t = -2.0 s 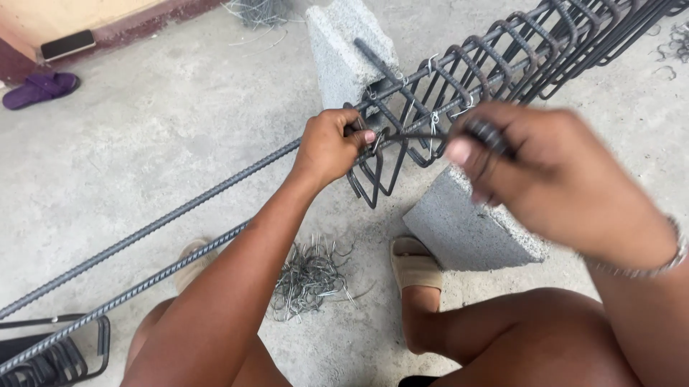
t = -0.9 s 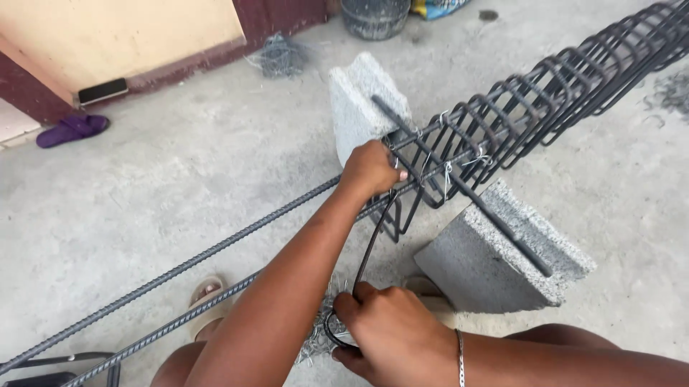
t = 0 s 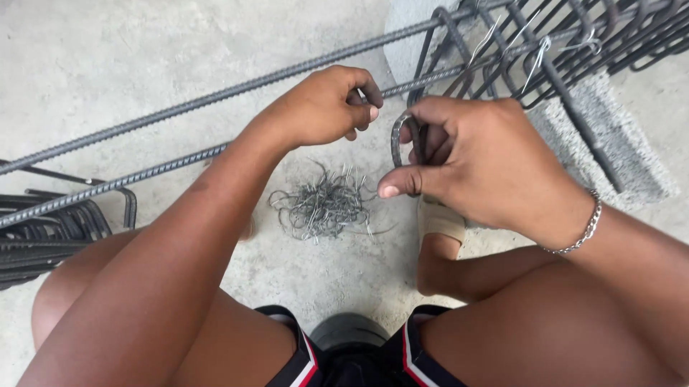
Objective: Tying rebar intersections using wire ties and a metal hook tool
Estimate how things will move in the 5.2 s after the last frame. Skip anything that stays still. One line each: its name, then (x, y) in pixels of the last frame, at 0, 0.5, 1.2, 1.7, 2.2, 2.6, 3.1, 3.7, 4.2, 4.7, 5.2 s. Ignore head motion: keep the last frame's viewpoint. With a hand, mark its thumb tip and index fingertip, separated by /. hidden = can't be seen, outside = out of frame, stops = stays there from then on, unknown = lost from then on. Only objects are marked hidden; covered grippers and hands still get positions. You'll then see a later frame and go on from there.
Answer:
metal hook tool with loop handle: (418, 113) (419, 127) (560, 31) outside outside outside outside outside outside outside outside
left hand: (370, 115)/(374, 111) (357, 163)/(345, 171) (291, 184)/(289, 178) (274, 218)/(273, 216) (278, 213)/(277, 212) (266, 197)/(266, 200) (371, 204)/(362, 211) (428, 58)/(433, 29) (413, 56)/(423, 47) (422, 54)/(433, 42) (418, 67)/(424, 60)
right hand: (385, 196)/(415, 159) (384, 202)/(401, 176) (511, 78)/(558, 34) (526, 64)/(560, 4) (527, 63)/(542, 15) (521, 73)/(536, 18) (531, 67)/(545, 14) outside outside outside outside

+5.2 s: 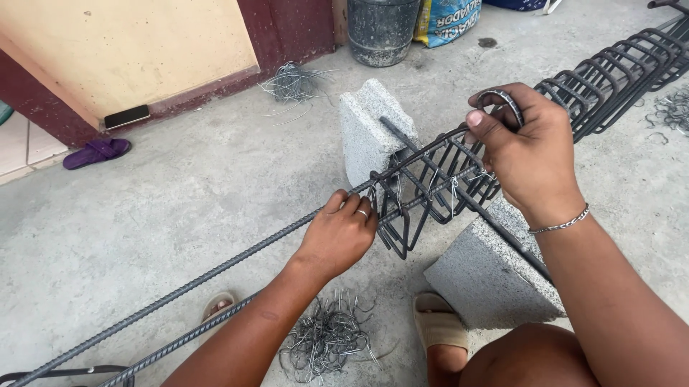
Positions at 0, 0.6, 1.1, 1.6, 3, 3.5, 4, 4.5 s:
metal hook tool with loop handle: (447, 137) (449, 133) (452, 137) (467, 185) (475, 194) (483, 192) (462, 184) (485, 124)
piece of tie wire: hidden hidden (356, 212) (401, 285) (417, 295) (442, 308) (408, 288) hidden
left hand: (360, 223)/(363, 216) (330, 197)/(331, 194) (365, 232)/(370, 221) (396, 310)/(402, 315) (399, 343)/(403, 364) (423, 378)/outside (392, 349)/(391, 365) (336, 232)/(337, 246)
right hand: (470, 117)/(475, 103) (475, 113)/(479, 95) (488, 113)/(498, 91) (491, 126)/(510, 130) (497, 134)/(509, 129) (489, 133)/(499, 129) (482, 125)/(495, 127) (526, 92)/(553, 100)

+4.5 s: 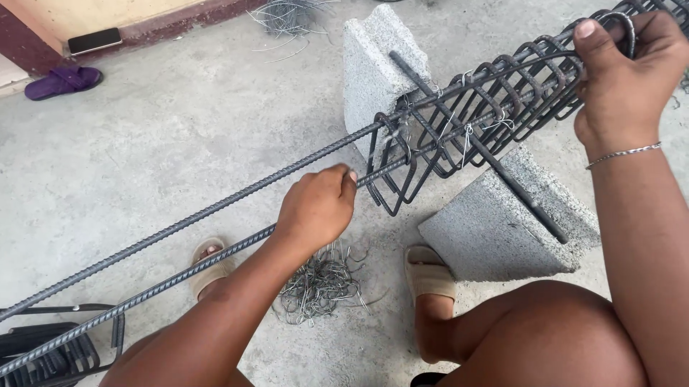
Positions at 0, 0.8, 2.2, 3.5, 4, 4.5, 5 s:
metal hook tool with loop handle: (527, 62) (515, 42) (482, 53) (450, 56) (438, 70) (452, 80) (447, 83)
left hand: (347, 177)/(347, 194) (352, 163)/(349, 178) (378, 158)/(385, 167) (362, 172)/(373, 164) (368, 162)/(365, 170) (362, 172)/(357, 168) (356, 171)/(351, 174)
right hand: (586, 23)/(619, 34) (539, 16)/(570, 12) (505, 30)/(536, 41) (467, 40)/(479, 12) (448, 69)/(446, 43) (457, 74)/(456, 52) (451, 75)/(450, 55)

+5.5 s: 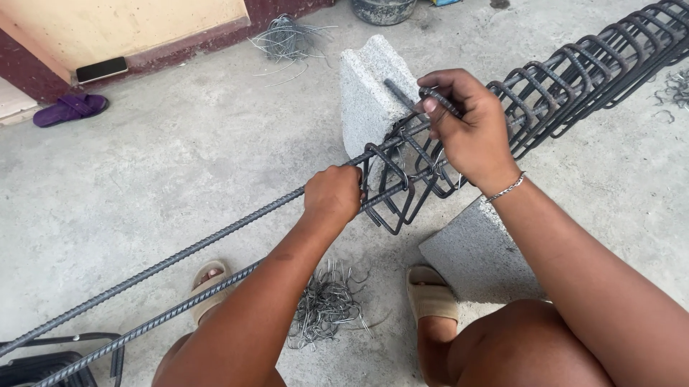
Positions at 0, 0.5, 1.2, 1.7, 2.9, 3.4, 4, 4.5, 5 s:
metal hook tool with loop handle: (424, 108) (420, 108) (436, 100) (438, 101) (445, 93) (450, 94) (447, 98) (453, 84) (404, 138)
piece of tie wire: hidden hidden hidden hidden (371, 149) (374, 143) (389, 145) (390, 134) (375, 140)
left hand: (356, 193)/(351, 197) (354, 190)/(353, 191) (352, 187)/(354, 191) (351, 187)/(352, 187) (355, 185)/(355, 182) (351, 185)/(351, 190) (358, 170)/(357, 178) (374, 173)/(370, 174) (361, 133)/(357, 137)
right hand: (424, 104)/(421, 82) (429, 95)/(427, 75) (461, 81)/(462, 61) (461, 84)/(463, 63) (485, 68)/(485, 54) (485, 80)/(494, 44) (469, 82)/(475, 45) (475, 62)/(479, 30) (388, 165)/(387, 132)

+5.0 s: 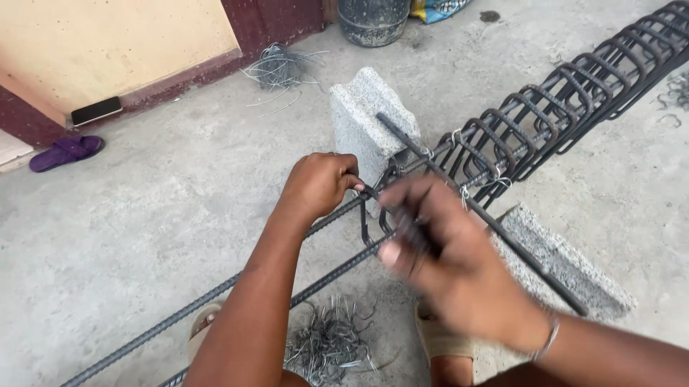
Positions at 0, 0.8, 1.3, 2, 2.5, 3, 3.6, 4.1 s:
metal hook tool with loop handle: (396, 211) (363, 262) (358, 262) (357, 258) (339, 256) (360, 311) (387, 252) (403, 223)
left hand: (354, 181)/(350, 185) (378, 165)/(373, 173) (373, 161)/(368, 177) (368, 257)/(359, 219) (348, 256)/(351, 236) (351, 324)/(376, 302) (275, 232)/(270, 218) (264, 246)/(279, 239)
right hand: (381, 244)/(377, 203) (359, 356)/(361, 342) (344, 347)/(353, 330) (362, 341)/(329, 335) (362, 342)/(345, 314) (416, 304)/(396, 284) (462, 275)/(437, 250) (479, 246)/(456, 227)

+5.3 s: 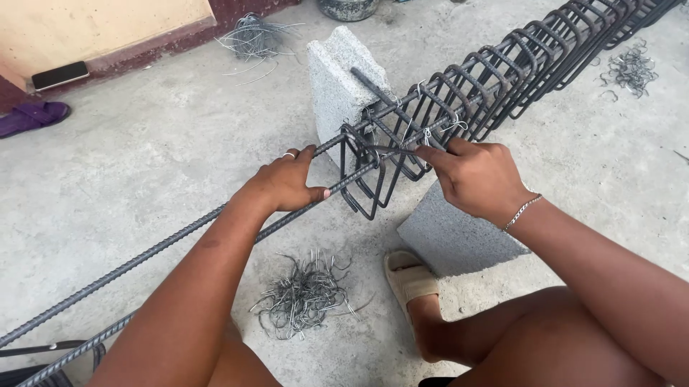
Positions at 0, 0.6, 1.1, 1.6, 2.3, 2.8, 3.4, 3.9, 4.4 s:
metal hook tool with loop handle: (398, 151) (405, 136) (386, 136) (404, 116) (376, 80) (381, 78) (388, 70) (388, 82) (388, 88)
left hand: (324, 191)/(309, 149) (327, 192)/(312, 151) (328, 192)/(311, 153) (329, 191)/(313, 149) (350, 140)/(341, 120) (339, 135)/(345, 123) (348, 117)/(347, 104) (346, 111)/(352, 103) (348, 109)/(360, 108)
right hand: (439, 156)/(424, 152) (445, 147)/(433, 138) (437, 145)/(423, 135) (452, 133)/(444, 120) (433, 110)/(425, 103) (435, 106)/(428, 98) (445, 102)/(439, 95) (434, 111)/(423, 110) (425, 120)/(419, 104)

